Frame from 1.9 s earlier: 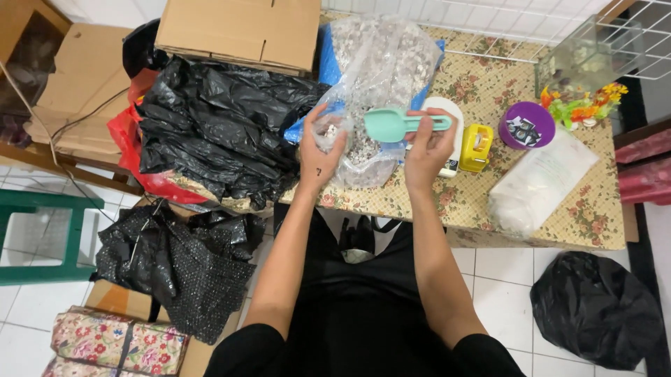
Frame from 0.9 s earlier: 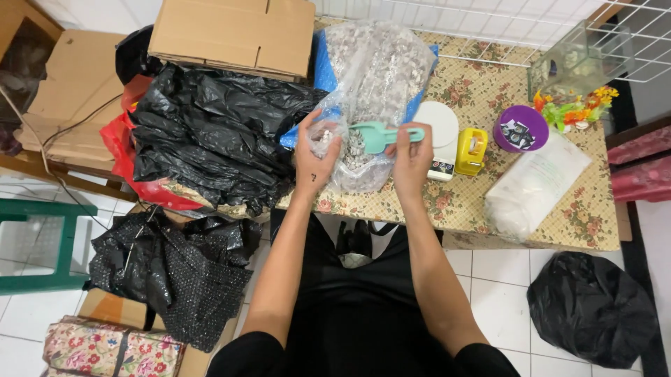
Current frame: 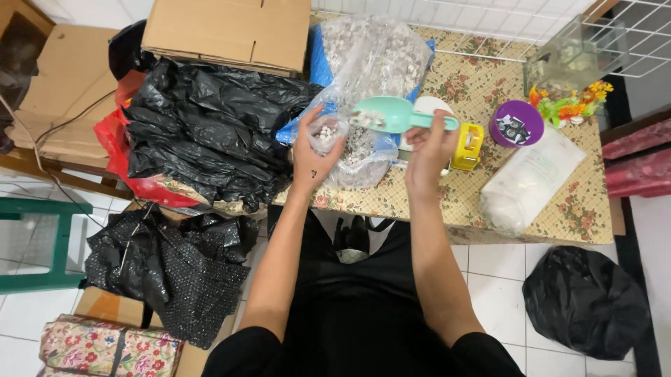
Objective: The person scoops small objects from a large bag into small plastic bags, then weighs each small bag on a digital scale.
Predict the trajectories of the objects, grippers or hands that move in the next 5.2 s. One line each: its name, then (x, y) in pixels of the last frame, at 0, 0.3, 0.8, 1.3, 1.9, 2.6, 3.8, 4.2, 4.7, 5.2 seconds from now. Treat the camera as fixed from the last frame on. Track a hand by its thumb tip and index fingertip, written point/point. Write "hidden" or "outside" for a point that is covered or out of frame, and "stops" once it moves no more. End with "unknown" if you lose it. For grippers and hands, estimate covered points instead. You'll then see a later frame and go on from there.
mint green plastic scoop: (396, 116) (361, 123) (388, 122) (384, 107) (363, 114) (364, 126) (380, 125) (399, 119) (378, 111) (360, 119)
left hand: (348, 138)/(324, 104) (345, 137)/(317, 102) (338, 134)/(318, 104) (331, 131)/(317, 105) (318, 129)/(310, 100) (319, 130)/(310, 102) (331, 135)/(314, 106) (337, 135)/(316, 105) (344, 138)/(318, 103) (348, 138)/(322, 102)
right hand: (440, 113)/(437, 111) (390, 117)/(389, 113) (420, 128)/(420, 120) (406, 113)/(408, 111) (379, 123)/(374, 118) (387, 118)/(384, 121) (416, 102)/(413, 106) (443, 106)/(437, 108) (422, 94)/(417, 97) (397, 99)/(395, 100)

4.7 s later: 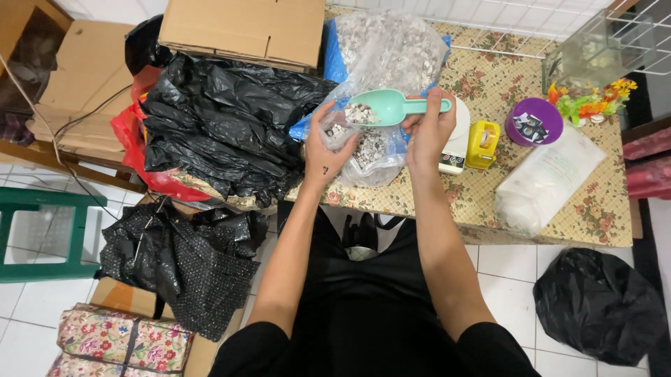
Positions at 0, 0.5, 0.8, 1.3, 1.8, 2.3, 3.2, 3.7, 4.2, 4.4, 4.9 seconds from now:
mint green plastic scoop: (391, 108) (374, 115) (361, 116) (401, 115) (396, 139) (431, 124) (396, 139) (387, 116) (375, 119) (380, 130) (410, 144)
small clear plastic bag: (338, 128) (340, 128) (338, 131) (340, 128) (337, 131) (326, 127) (331, 142) (332, 142) (338, 137) (339, 139) (339, 147)
left hand: (357, 135)/(331, 100) (361, 135)/(335, 98) (362, 137)/(330, 98) (360, 135)/(334, 97) (350, 128)/(331, 98) (331, 110)/(315, 83) (321, 129)/(312, 122) (320, 120)/(321, 108) (330, 113)/(332, 118) (329, 110)/(335, 115) (336, 127)/(340, 127)
right hand: (437, 91)/(431, 94) (413, 96)/(410, 97) (382, 124)/(385, 114) (435, 109)/(433, 108) (427, 119)/(428, 121) (465, 116)/(463, 118) (414, 123)/(412, 126) (399, 120)/(399, 117) (386, 133)/(388, 130) (397, 144)/(396, 141) (348, 152)/(338, 129)

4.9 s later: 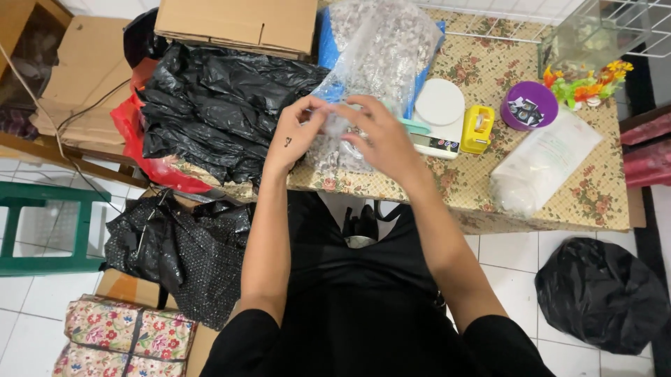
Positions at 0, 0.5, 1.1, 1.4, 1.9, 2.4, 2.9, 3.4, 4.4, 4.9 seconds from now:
mint green plastic scoop: (404, 125) (404, 125) (404, 125) (404, 125) (376, 112) (387, 117) (369, 98) (353, 94) (390, 130) (386, 121)
left hand: (328, 108)/(333, 109) (311, 102)/(308, 85) (313, 110)/(317, 109) (318, 107)/(324, 103) (322, 106)/(313, 97) (321, 106)/(315, 100) (319, 99)/(320, 90) (312, 101)/(313, 87) (313, 100)/(319, 90) (309, 100)/(314, 91)
right hand: (341, 133)/(330, 109) (337, 112)/(349, 99) (336, 119)/(332, 109) (338, 111)/(332, 105) (390, 116)/(393, 117) (401, 116)/(404, 119) (393, 99)/(397, 96) (367, 104)/(373, 97) (401, 121)/(406, 122) (396, 117)/(399, 122)

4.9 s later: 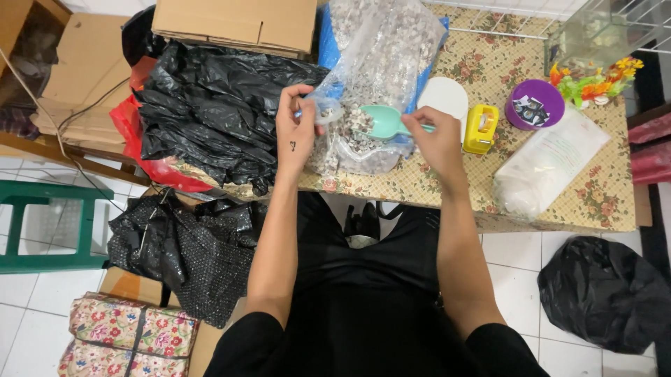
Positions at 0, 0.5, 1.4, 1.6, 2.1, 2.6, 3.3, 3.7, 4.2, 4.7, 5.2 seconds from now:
mint green plastic scoop: (387, 123) (385, 99) (362, 99) (357, 102) (337, 102) (351, 98) (369, 109) stops
small clear plastic bag: (328, 126) (328, 123) (327, 135) (328, 131) (324, 125) (320, 120) (316, 110) (346, 84) (405, 78) (530, 88) (521, 99)
left hand: (308, 101)/(313, 91) (315, 118)/(317, 95) (332, 98)/(332, 95) (326, 94)/(321, 85) (305, 88)/(301, 80) (301, 85)/(296, 74) (296, 79)/(286, 67) (327, 48)/(319, 32) (415, 118)/(395, 78) (417, 126)/(409, 122) (454, 159)/(463, 138)
right hand: (397, 117)/(400, 123) (416, 92)/(410, 100) (391, 82)/(378, 87) (386, 85)/(373, 89) (348, 88)/(344, 89) (372, 102)/(363, 93) (380, 124)/(392, 120) (351, 108)/(343, 111) (409, 66)/(416, 39) (551, 62)/(539, 76) (541, 81)/(539, 80)

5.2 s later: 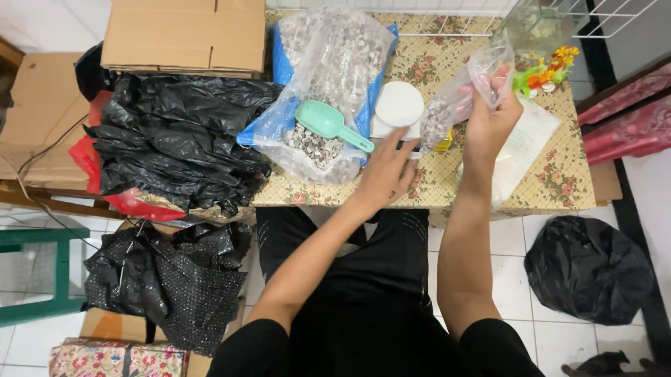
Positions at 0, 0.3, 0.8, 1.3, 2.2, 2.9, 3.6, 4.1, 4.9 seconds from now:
small clear plastic bag: (461, 98) (485, 101) (499, 100) (486, 109) (475, 127) (502, 122) (435, 107) (435, 100) (427, 96)
left hand: (413, 161)/(418, 140) (428, 152)/(413, 120) (437, 151)/(426, 121) (412, 160)/(419, 146) (417, 167)/(419, 146) (433, 186)/(443, 180) (433, 134)/(434, 105) (417, 115)/(407, 85) (369, 108)/(375, 102)
right hand: (476, 80)/(474, 79) (501, 88)/(503, 85) (516, 86)/(514, 87) (498, 95)/(495, 98) (493, 106)/(492, 111) (521, 105)/(536, 103) (456, 78)/(451, 81) (440, 88)/(429, 89) (429, 95)/(467, 70)

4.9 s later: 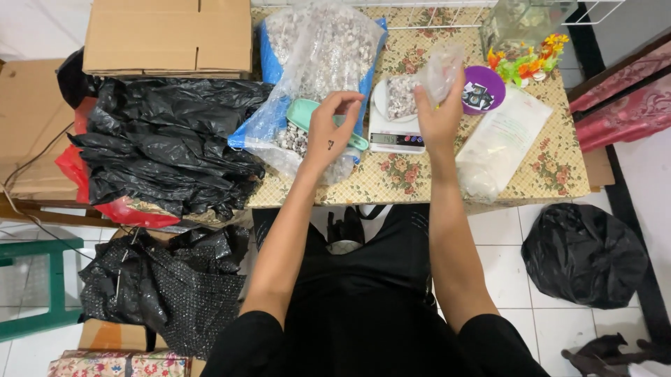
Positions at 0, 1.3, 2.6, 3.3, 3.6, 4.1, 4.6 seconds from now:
mint green plastic scoop: (306, 116) (346, 115) (364, 73) (510, 65) (517, 55) (488, 51) (482, 45)
small clear plastic bag: (417, 88) (430, 89) (430, 89) (430, 89) (430, 89) (443, 82) (429, 92)
large clear and blue bag of pebbles: (313, 81) (313, 81) (317, 86) stops
left hand: (359, 103)/(365, 97) (299, 115)/(311, 114) (326, 116)/(322, 117) (316, 74)/(324, 83) (359, 65)/(364, 55) (454, 71)/(439, 55) (424, 81)/(418, 58)
right hand: (419, 87)/(456, 60) (373, 126)/(371, 127) (365, 108)/(371, 87) (490, 92)/(517, 68) (494, 83)/(504, 70) (460, 79)/(463, 76) (450, 81)/(456, 76)

